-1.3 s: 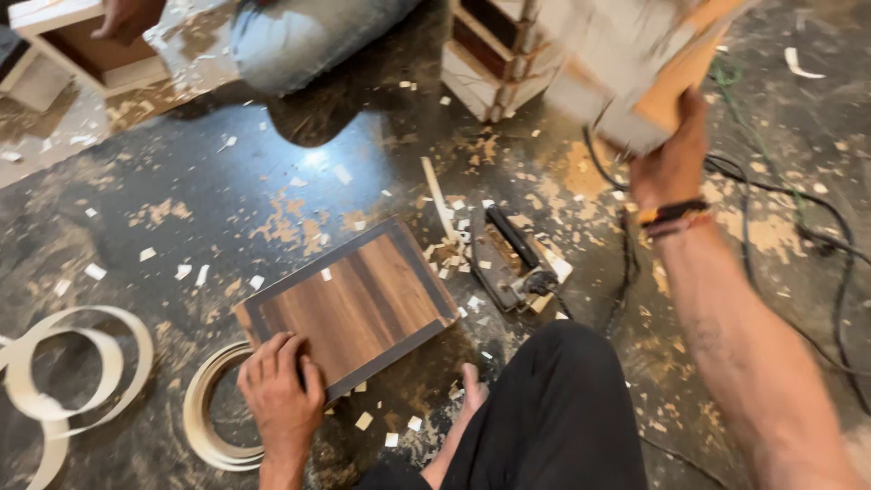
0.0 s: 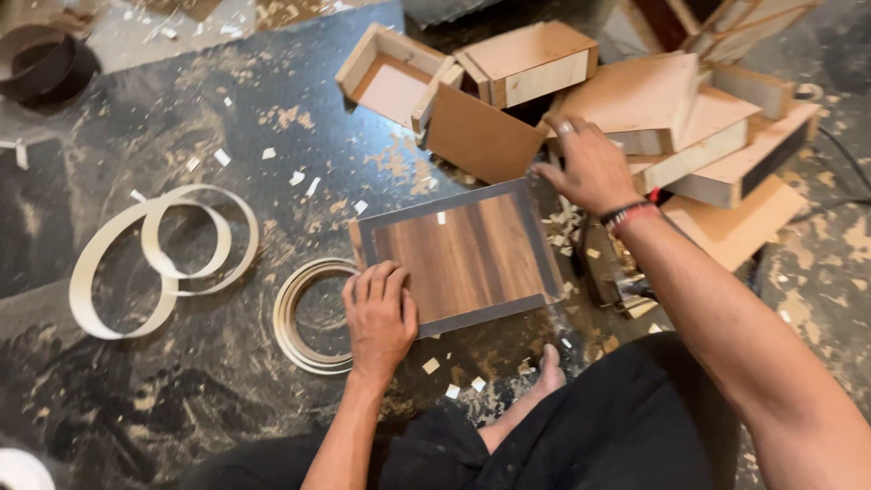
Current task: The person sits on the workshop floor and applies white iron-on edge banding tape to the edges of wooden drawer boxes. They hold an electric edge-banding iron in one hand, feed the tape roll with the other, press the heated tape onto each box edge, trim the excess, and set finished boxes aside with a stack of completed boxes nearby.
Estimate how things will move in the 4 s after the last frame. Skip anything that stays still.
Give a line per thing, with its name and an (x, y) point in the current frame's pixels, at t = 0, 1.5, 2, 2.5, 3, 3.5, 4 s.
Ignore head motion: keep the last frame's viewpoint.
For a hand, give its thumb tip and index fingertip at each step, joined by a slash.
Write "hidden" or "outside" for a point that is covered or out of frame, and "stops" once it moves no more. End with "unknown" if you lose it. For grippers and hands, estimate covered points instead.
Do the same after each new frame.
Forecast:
small open wooden drawer box: (483, 133) (476, 236) (466, 239) (456, 240) (450, 240) stops
coil of edge banding tape: (327, 316) (340, 304) (324, 289) (313, 309) (320, 310) stops
left hand: (406, 292)/(403, 270) (367, 336)/(364, 322) (346, 320)/(349, 309) (384, 292)/(378, 277) (452, 297)/(454, 271) (448, 298)/(445, 279) (468, 296)/(461, 273)
right hand: (537, 166)/(552, 115) (506, 298)/(502, 254) (486, 286)/(481, 266) (478, 294)/(478, 259) (520, 275)/(518, 249) stops

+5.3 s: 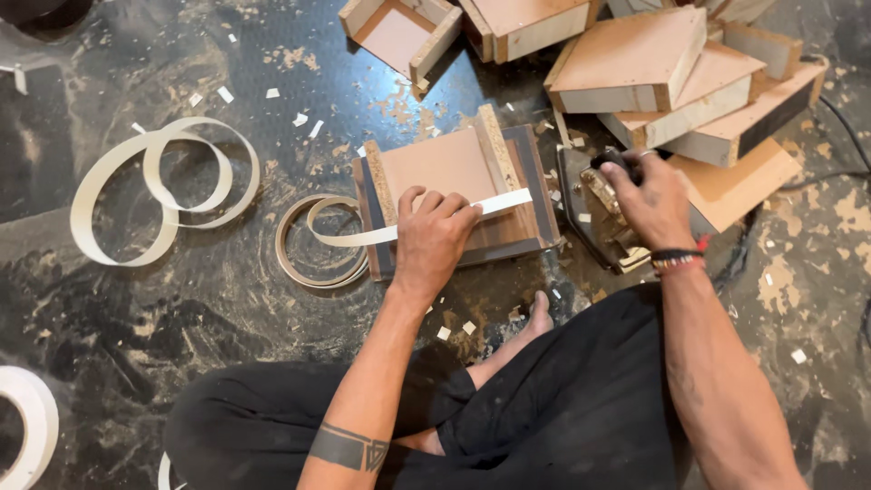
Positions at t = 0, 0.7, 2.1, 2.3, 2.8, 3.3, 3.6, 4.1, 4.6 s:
small open wooden drawer box: (442, 177) (443, 177) (451, 160) (451, 160) (451, 160) (451, 160) (451, 160) (446, 175) (447, 175)
coil of edge banding tape: (324, 241) (321, 242) (328, 238) (328, 239) (314, 245) (309, 247) (306, 240) stops
electric iron with black handle: (610, 207) (541, 197) (459, 216) (459, 214) (458, 214) (451, 219) (447, 219) (528, 199) (532, 194)
left hand: (475, 217)/(475, 214) (473, 217)/(470, 212) (413, 219)/(410, 222) (416, 219)/(412, 221) (402, 219)/(403, 208) (387, 235)/(390, 225) (362, 229)/(359, 208) (419, 238)/(414, 222) (406, 228)/(384, 199)
right hand: (604, 164)/(623, 153) (524, 151)/(552, 129) (429, 170)/(461, 148) (429, 168)/(463, 146) (429, 168)/(464, 148) (422, 174)/(455, 159) (419, 179)/(453, 164) (510, 150)/(548, 138) (511, 150)/(547, 143)

